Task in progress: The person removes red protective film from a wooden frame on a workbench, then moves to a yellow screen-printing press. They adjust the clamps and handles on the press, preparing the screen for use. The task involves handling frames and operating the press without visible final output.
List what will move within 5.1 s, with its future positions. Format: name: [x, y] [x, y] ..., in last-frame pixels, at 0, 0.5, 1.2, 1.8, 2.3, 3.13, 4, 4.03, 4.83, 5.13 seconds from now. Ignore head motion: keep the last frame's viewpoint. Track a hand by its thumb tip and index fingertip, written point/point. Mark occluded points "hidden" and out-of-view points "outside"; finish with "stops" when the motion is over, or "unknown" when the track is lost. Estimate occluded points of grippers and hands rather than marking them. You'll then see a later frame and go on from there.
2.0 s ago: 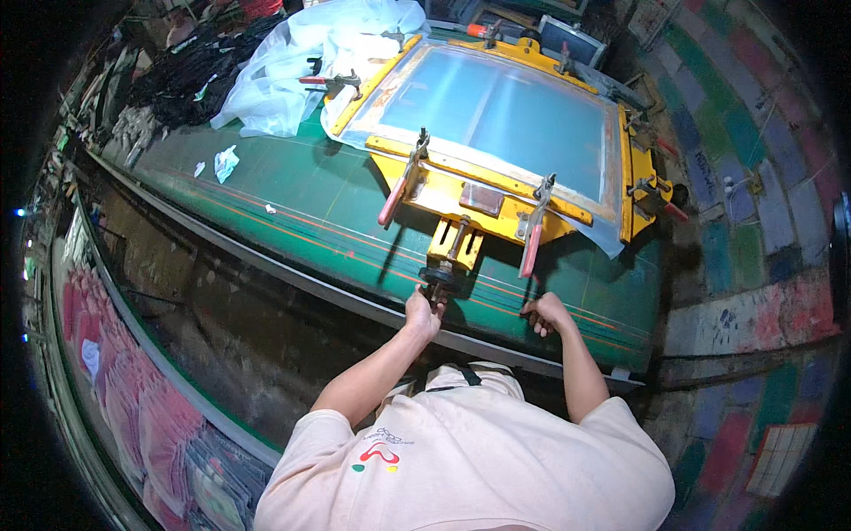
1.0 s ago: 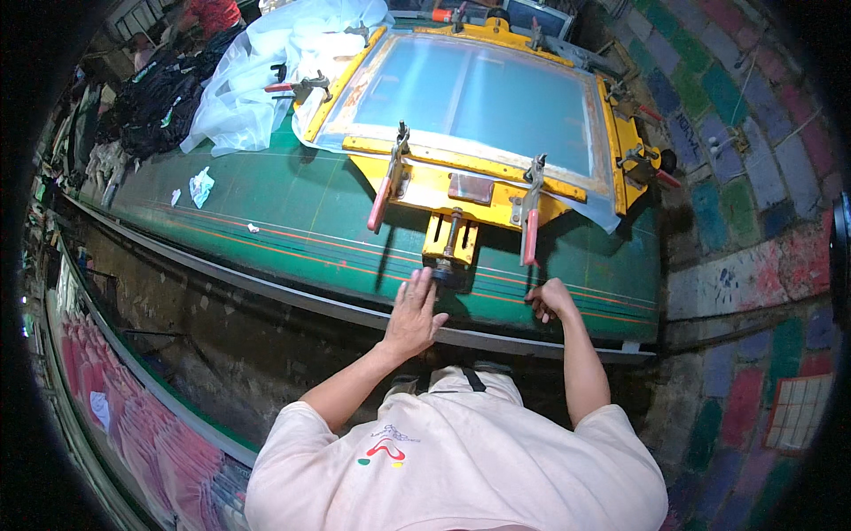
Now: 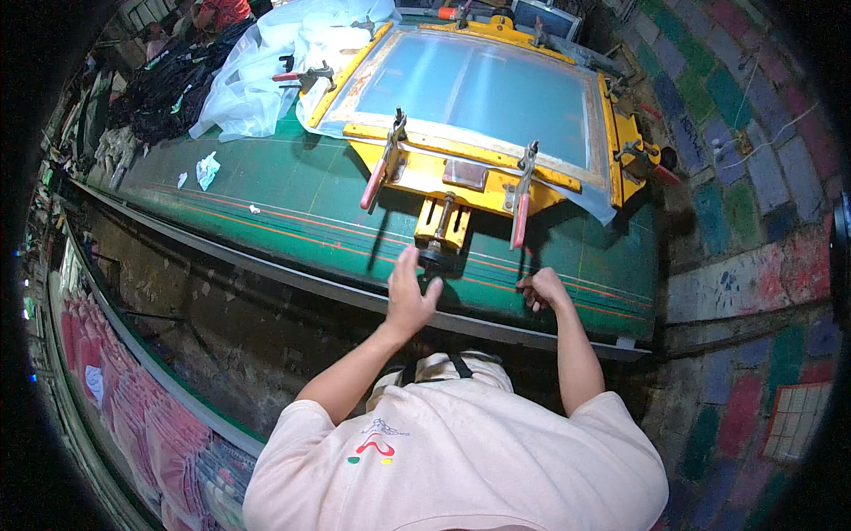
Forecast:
black handwheel with crank: [287, 62] [287, 62] [287, 62] [287, 62] [287, 62] [287, 62] [287, 62] [287, 62] [312, 79] [311, 81]
left hand: [437, 280]/[415, 248] [410, 276]/[404, 264] [438, 287]/[429, 286] [405, 283]/[403, 262] [426, 288]/[430, 265] [344, 246]/[346, 246] [267, 85]/[272, 87] [269, 82]/[274, 84] [310, 70]/[313, 72] [301, 80]/[305, 81]
right hand: [520, 282]/[526, 292] [520, 280]/[526, 294] [519, 282]/[526, 296] [517, 286]/[524, 301] [522, 287]/[525, 299] [452, 243]/[455, 241] [295, 154]/[296, 150] [295, 146]/[297, 142] [311, 90]/[314, 79] [312, 93]/[315, 79]

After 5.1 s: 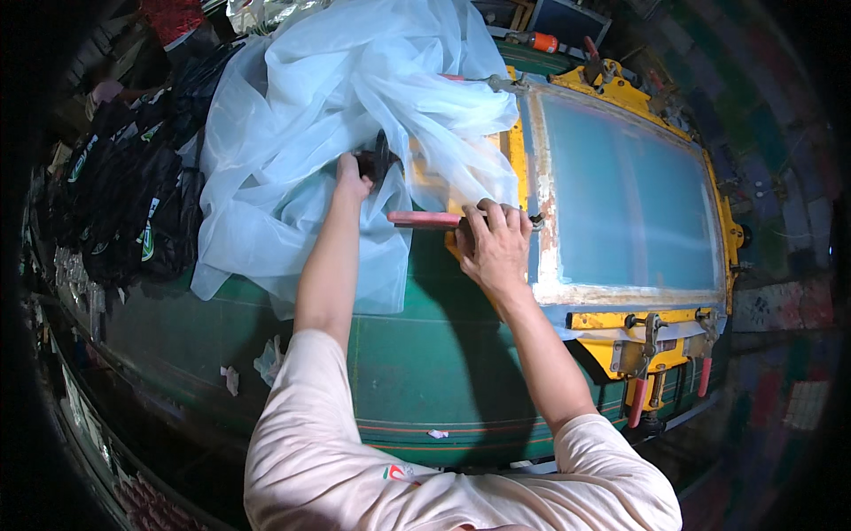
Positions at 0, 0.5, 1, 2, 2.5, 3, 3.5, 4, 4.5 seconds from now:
left hand: [355, 153]/[364, 154] [327, 122]/[334, 120] [366, 153]/[377, 152] [336, 153]/[344, 144] [318, 97]/[322, 78] [364, 127]/[372, 119] [437, 198]/[439, 195] [475, 240]/[475, 224] [580, 369]/[579, 362]
right hand: [465, 234]/[470, 210] [462, 237]/[469, 208] [459, 235]/[467, 208] [458, 238]/[466, 209] [460, 239]/[466, 209] [460, 243]/[465, 208] [491, 272]/[494, 254] [549, 354]/[551, 349] [625, 398]/[628, 392]

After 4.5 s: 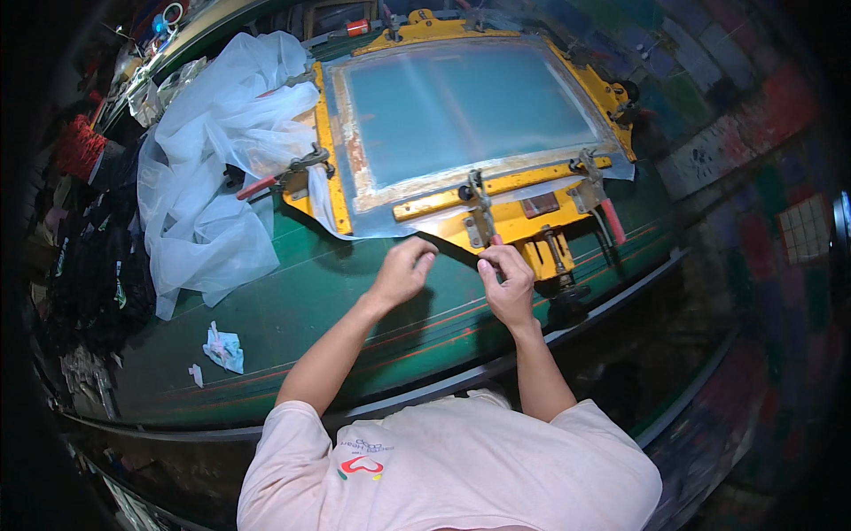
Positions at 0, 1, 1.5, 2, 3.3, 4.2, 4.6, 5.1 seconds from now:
red-handled toggle clamp: [598, 195] [598, 195] [598, 195] [594, 192] [593, 190] [611, 182] stops
small black round clamp pad: [576, 166] [576, 166] [576, 166] [576, 166] [576, 166] [576, 166] [568, 160] [499, 145]
left hand: [431, 254]/[431, 250] [485, 239]/[499, 262] [512, 224]/[524, 235] [575, 260]/[584, 236] [567, 265]/[597, 242] [567, 265]/[593, 245] [550, 179]/[557, 162] [493, 157]/[493, 149]
right hand: [483, 262]/[483, 256] [485, 228]/[487, 222] [488, 230]/[490, 222] [603, 212]/[605, 211] [604, 221]/[606, 208] [619, 191]/[612, 186] [616, 179]/[609, 178] [615, 180]/[608, 179]

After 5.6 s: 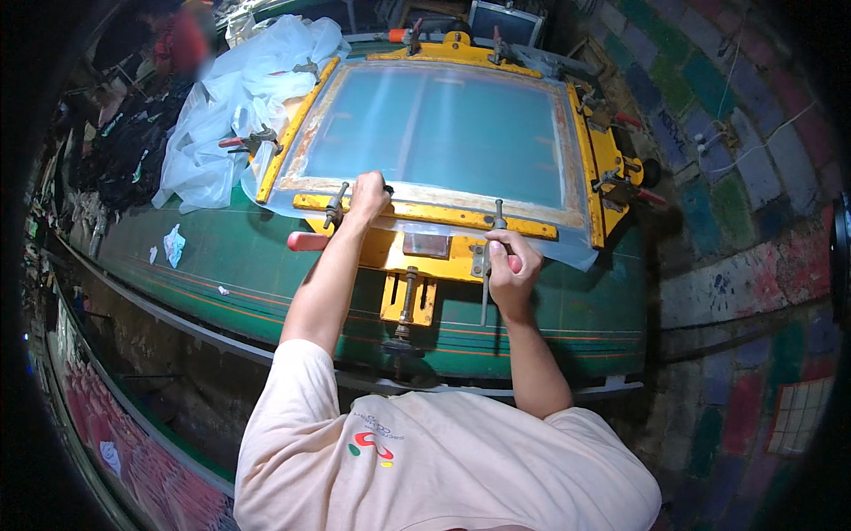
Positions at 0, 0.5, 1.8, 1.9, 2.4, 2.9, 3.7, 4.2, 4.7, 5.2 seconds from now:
yellow metal clamping bar: [423, 212] [427, 213] [430, 216] [427, 226] [431, 233] stops
left hand: [382, 188]/[381, 182] [421, 198]/[408, 196] [418, 224]/[423, 209] [417, 232]/[424, 216] [410, 268]/[410, 269] [389, 289]/[408, 293] [356, 318]/[361, 317] [444, 345]/[446, 345] [602, 389]/[600, 382] [641, 369]/[640, 357]
right hand: [497, 242]/[490, 237] [500, 242]/[493, 237] [500, 239]/[495, 233] [500, 238]/[496, 232] [503, 282]/[525, 267] [398, 331]/[403, 314] [400, 287]/[403, 283] [473, 337]/[471, 332] [599, 385]/[596, 380] [647, 365]/[644, 361]

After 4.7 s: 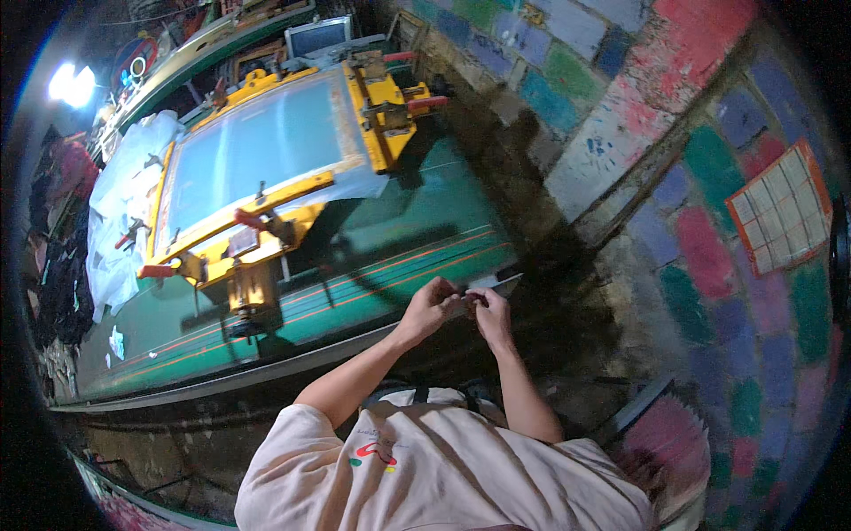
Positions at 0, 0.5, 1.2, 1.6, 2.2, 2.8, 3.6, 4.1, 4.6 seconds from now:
red-handled toggle clamp: [402, 108] [402, 108] [402, 108] [395, 112] [386, 126] [383, 130] [389, 111] [390, 101] [398, 101]
left hand: [457, 296]/[454, 291] [510, 260]/[505, 249] [490, 213]/[485, 206] [461, 213]/[451, 205] [445, 153]/[428, 142] [442, 155]/[436, 154] [436, 129]/[426, 128] [425, 112]/[419, 103] [421, 88]/[409, 82]
right hand: [472, 297]/[467, 293] [523, 254]/[520, 253] [481, 184]/[478, 187] [428, 116]/[426, 109] [409, 117]/[407, 124] [410, 126]/[405, 127] [405, 104]/[399, 101] [407, 100]/[385, 93] [384, 70]/[377, 65]

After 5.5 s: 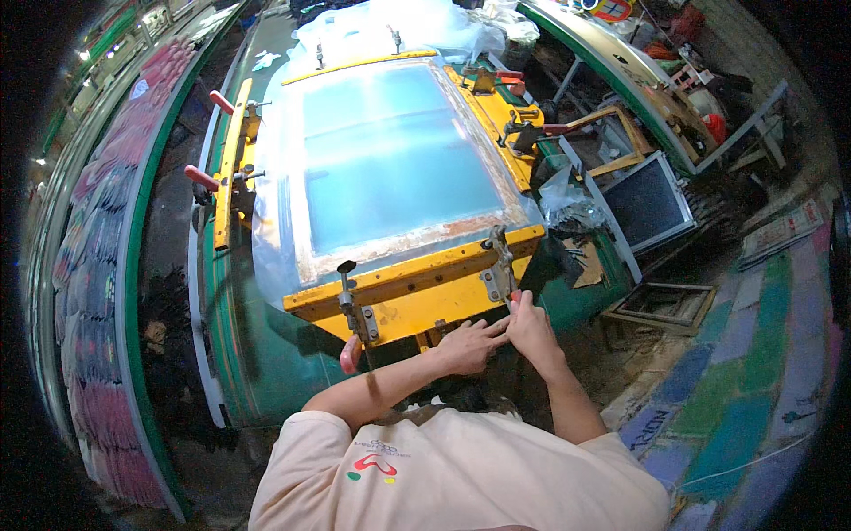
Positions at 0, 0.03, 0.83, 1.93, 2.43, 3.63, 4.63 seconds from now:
yellow metal clamping bar: [419, 267] [419, 267] [419, 267] [419, 267] [419, 267] [423, 262] [453, 241]
small black round clamp pad: [346, 267] [346, 267] [346, 267] [346, 267] [346, 267] [359, 251] hidden
left hand: [481, 359]/[512, 333] [480, 358]/[511, 333] [480, 354]/[518, 327] [477, 278]/[486, 265] [485, 255]/[485, 238] [380, 265]/[366, 259] [388, 286]/[367, 274]
right hand: [513, 303]/[521, 302] [512, 303]/[521, 302] [527, 307]/[538, 296] [530, 250]/[526, 271] [529, 251]/[524, 269] [545, 251]/[535, 272] [554, 253]/[557, 257]

